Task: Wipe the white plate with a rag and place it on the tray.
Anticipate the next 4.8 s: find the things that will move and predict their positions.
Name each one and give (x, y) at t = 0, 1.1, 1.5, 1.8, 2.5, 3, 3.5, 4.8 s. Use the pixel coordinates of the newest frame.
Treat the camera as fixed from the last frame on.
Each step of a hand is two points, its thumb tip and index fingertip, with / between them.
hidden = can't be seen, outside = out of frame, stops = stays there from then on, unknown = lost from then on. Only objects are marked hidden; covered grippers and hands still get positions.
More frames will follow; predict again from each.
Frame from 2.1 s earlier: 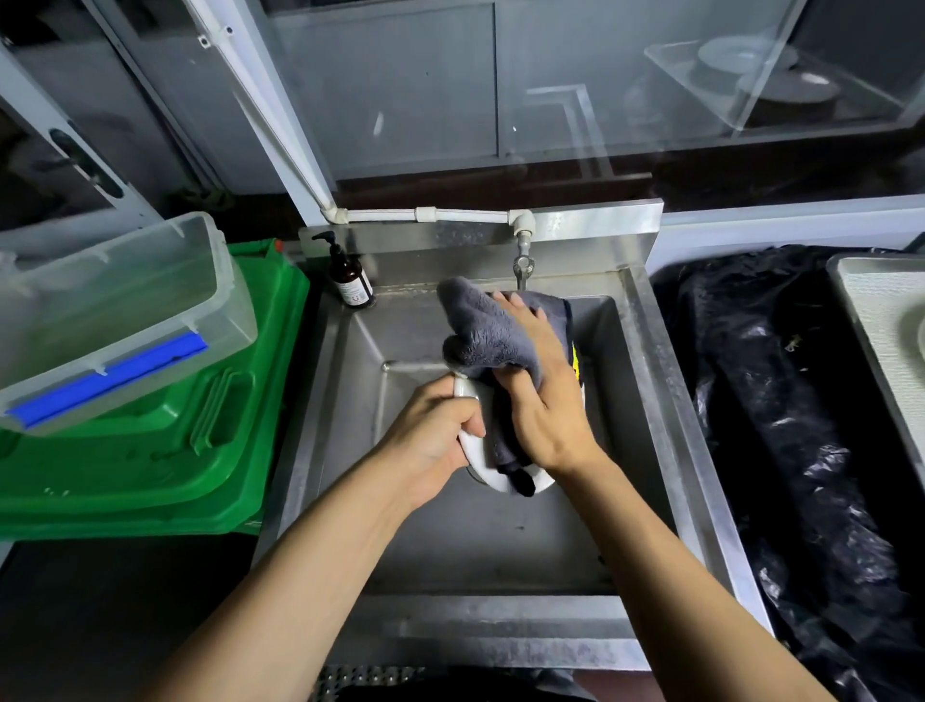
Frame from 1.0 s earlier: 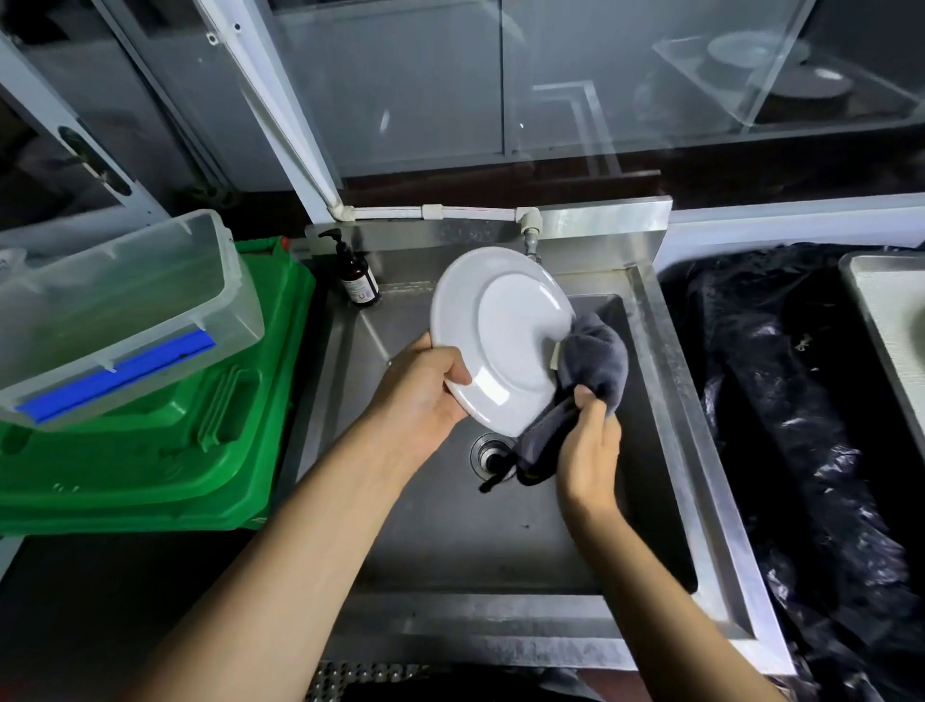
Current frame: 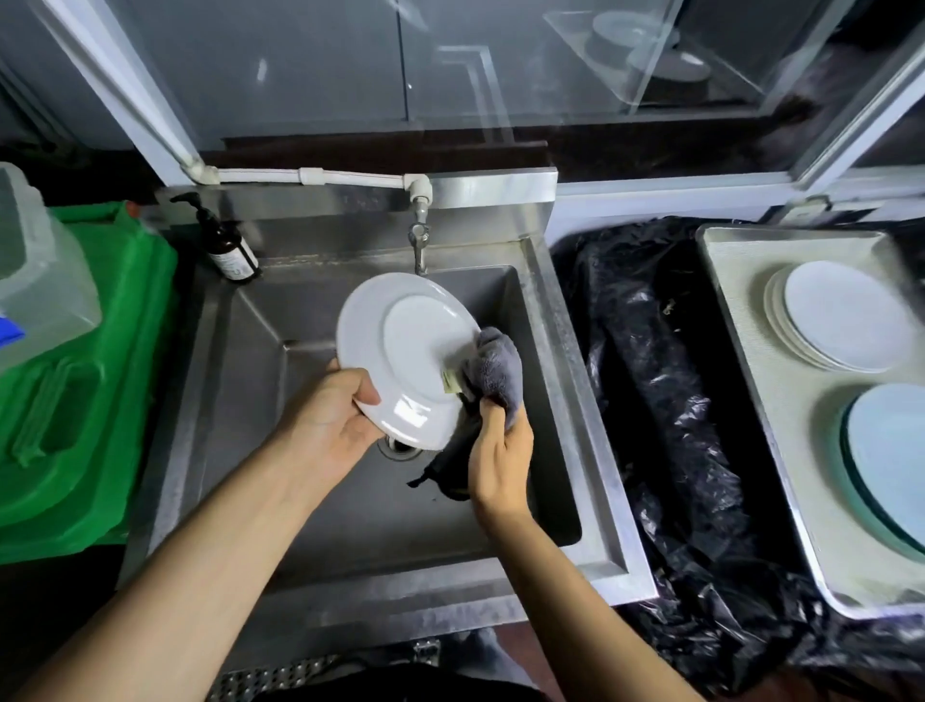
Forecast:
white plate: (410, 360) (457, 395) (441, 408) (460, 407) (598, 389) (773, 369) (828, 335) (840, 313)
gray rag: (488, 391) (570, 410) stops
left hand: (376, 403)/(389, 354) (406, 416)/(418, 384) (361, 414)/(395, 424) (365, 431)/(366, 432) (524, 377)/(530, 365) (720, 352)/(730, 331) (780, 326)/(818, 309) (802, 304)/(811, 287)
right hand: (489, 404)/(476, 405) (534, 401)/(525, 371) (500, 391)/(516, 418) (528, 392)/(542, 442) (716, 403)/(701, 399) (883, 399)/(866, 389) (922, 364)/(910, 346) (884, 327)/(877, 307)

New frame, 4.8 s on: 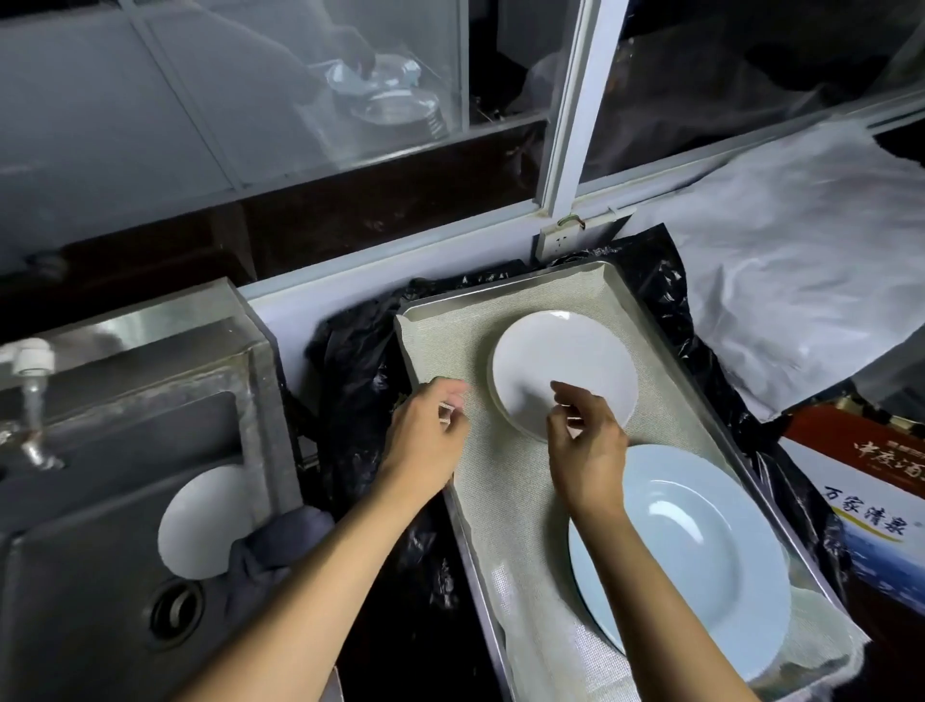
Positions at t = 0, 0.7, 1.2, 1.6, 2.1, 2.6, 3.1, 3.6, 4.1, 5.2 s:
white plate: (210, 522) (210, 522) (210, 522) (210, 522) (210, 522) (206, 525) (118, 600) (72, 682) (76, 697) outside
left hand: (458, 414)/(468, 388) (124, 586)/(148, 548) outside outside/(4, 692) (133, 588)/(140, 558) (158, 562)/(156, 535) (67, 659)/(59, 635) outside outside outside
right hand: (561, 412)/(553, 387) (261, 541)/(237, 516) outside/(7, 691) (140, 664)/(130, 646) (238, 546)/(246, 520) (254, 532)/(268, 515) (177, 589)/(185, 569) (123, 621)/(134, 631) (140, 642)/(144, 654) (128, 684)/(146, 643)

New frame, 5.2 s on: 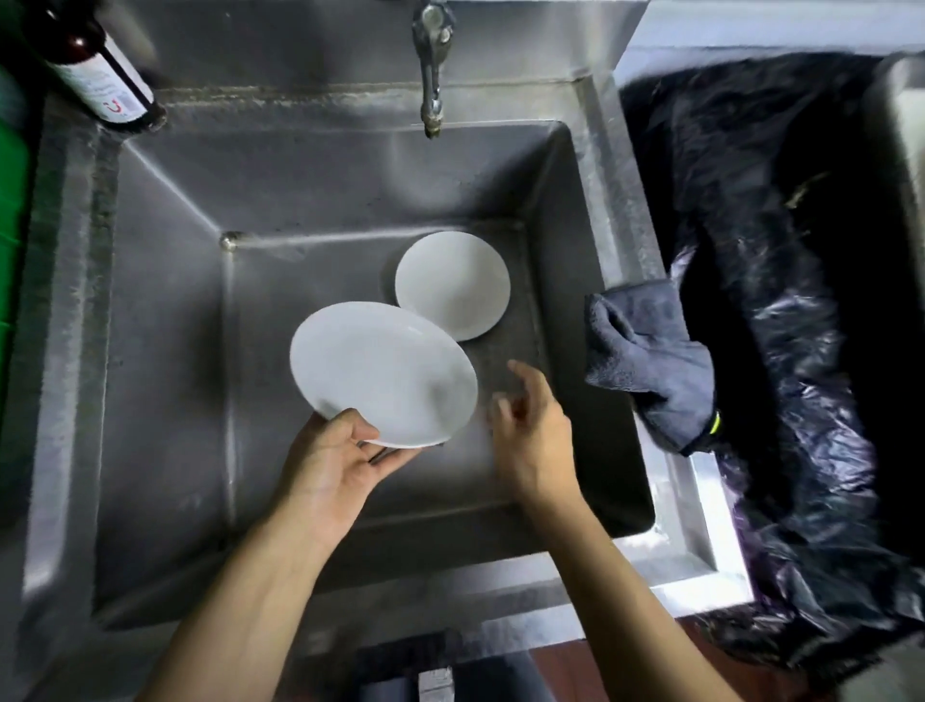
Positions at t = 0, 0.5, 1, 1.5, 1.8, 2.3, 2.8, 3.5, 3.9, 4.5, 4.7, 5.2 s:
white plate: (383, 373) (445, 375) (468, 391) (493, 372) (486, 370) (461, 415) (474, 455) (484, 434) (451, 312) (456, 374) (498, 436) (484, 457)
gray rag: (653, 362) (621, 334) (633, 314) (680, 332) (570, 286) (477, 279) (481, 281) (523, 272) (419, 339) (524, 324) (507, 268) (505, 270)
left hand: (375, 434)/(378, 379) (418, 448)/(423, 374) (431, 472)/(438, 389) (439, 458)/(448, 368) (414, 457)/(447, 392) (423, 510)/(453, 431) (435, 519)/(513, 439) (435, 523)/(499, 431) (376, 474)/(427, 378) (363, 485)/(408, 406) (409, 526)/(476, 476) (430, 545)/(506, 469)
right hand: (502, 399)/(505, 366) (626, 395)/(659, 325) (657, 352)/(683, 309) (699, 350)/(721, 324) (599, 298)/(616, 247) (453, 326)/(472, 232) (463, 319)/(464, 224) (511, 287)/(496, 219) (462, 350)/(381, 386) (586, 318)/(536, 284) (544, 256)/(528, 185) (503, 290)/(543, 199)

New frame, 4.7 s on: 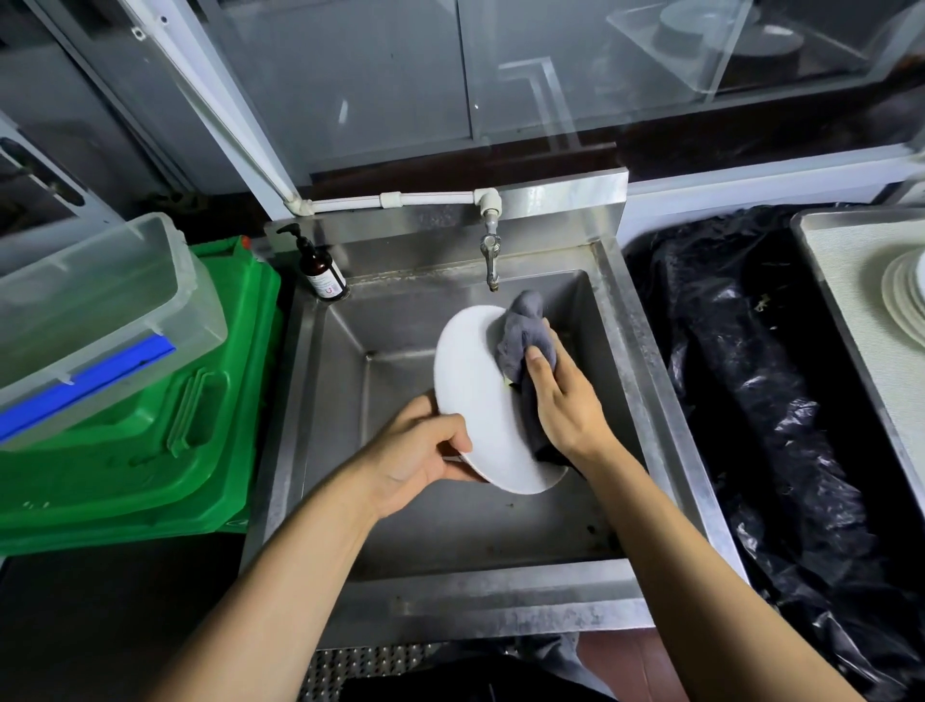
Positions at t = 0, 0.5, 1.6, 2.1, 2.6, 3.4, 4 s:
white plate: (491, 400) (489, 409) (476, 400) (469, 365) (473, 382) (441, 343) (488, 386)
gray rag: (528, 359) (526, 360) (517, 360) (480, 404) (534, 381) (489, 379) (546, 427)
left hand: (467, 444)/(487, 417) (475, 454)/(500, 420) (465, 444)/(492, 405) (430, 426)/(453, 394) (433, 428)/(454, 400) (407, 391)/(430, 362) (424, 425)/(423, 427)
right hand: (525, 349)/(524, 320) (509, 363)/(531, 326) (502, 361)/(513, 330) (486, 411)/(485, 443) (548, 367)/(535, 344) (465, 419)/(478, 392) (540, 369)/(538, 385)

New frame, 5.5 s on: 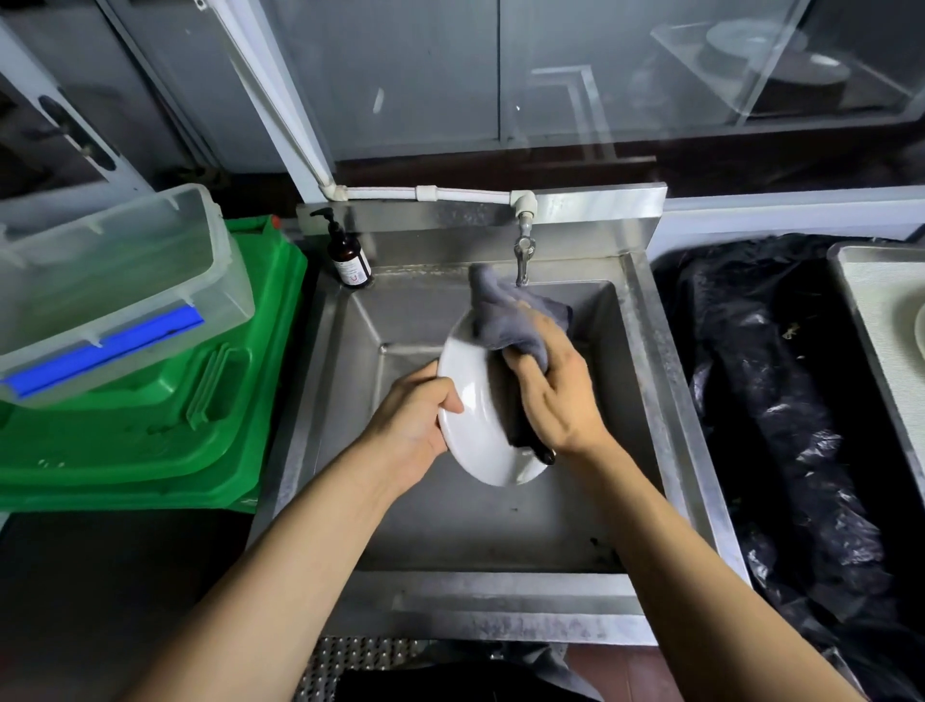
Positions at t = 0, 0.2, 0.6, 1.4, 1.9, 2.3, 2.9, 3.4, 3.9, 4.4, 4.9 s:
white plate: (491, 398) (492, 397) (486, 398) (482, 343) (481, 358) (487, 363) (505, 376) (509, 379) (492, 351) (499, 333) (518, 364)
gray rag: (516, 330) (521, 333) (497, 336) (513, 398) (527, 358) (539, 351) (566, 347) (500, 311) (569, 373) (519, 402) (600, 388)
left hand: (455, 412)/(487, 377) (458, 416)/(491, 385) (459, 407)/(485, 377) (441, 381)/(454, 349) (454, 394)/(471, 357) (451, 403)/(471, 367) (458, 415)/(478, 398) (460, 411)/(486, 372) (451, 393)/(456, 351) (463, 375)/(466, 350) (472, 411)/(481, 371)
right hand: (514, 347)/(501, 313) (525, 344)/(518, 315) (498, 352)/(497, 313) (512, 437)/(508, 382) (516, 376)/(512, 338) (535, 358)/(541, 325) (569, 337)/(552, 341) (493, 320)/(473, 292) (572, 380)/(559, 368) (501, 446)/(501, 388) (613, 383)/(604, 379)

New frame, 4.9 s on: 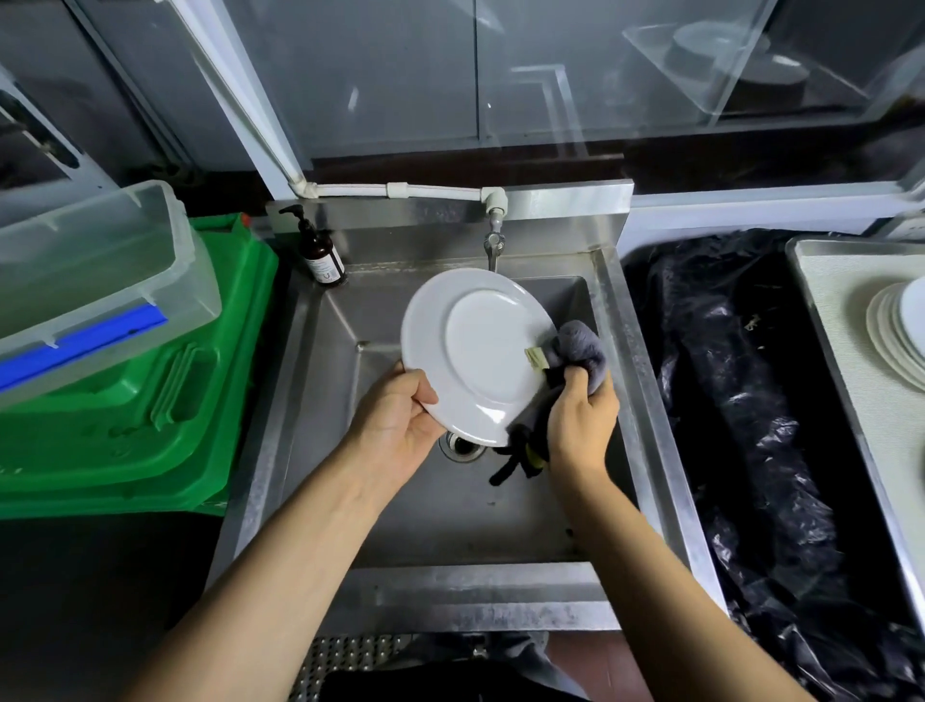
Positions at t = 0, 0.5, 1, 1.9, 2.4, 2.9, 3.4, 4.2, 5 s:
white plate: (480, 356) (511, 401) (550, 397) (530, 400) (584, 399) (796, 378) outside outside outside
gray rag: (564, 379) (629, 383) (661, 475) stops
left hand: (435, 403)/(444, 364) (460, 432)/(477, 391) (498, 426)/(509, 393) (441, 403)/(443, 420) (498, 381)/(500, 372) (700, 355)/(707, 346) (872, 343)/(885, 332) (913, 325)/outside (820, 328)/(839, 313)
right hand: (575, 374)/(565, 370) (626, 400)/(645, 372) (623, 425)/(630, 387) (623, 373)/(612, 382) (694, 392)/(689, 402) (924, 400)/(916, 393) outside outside (904, 343)/(894, 319)

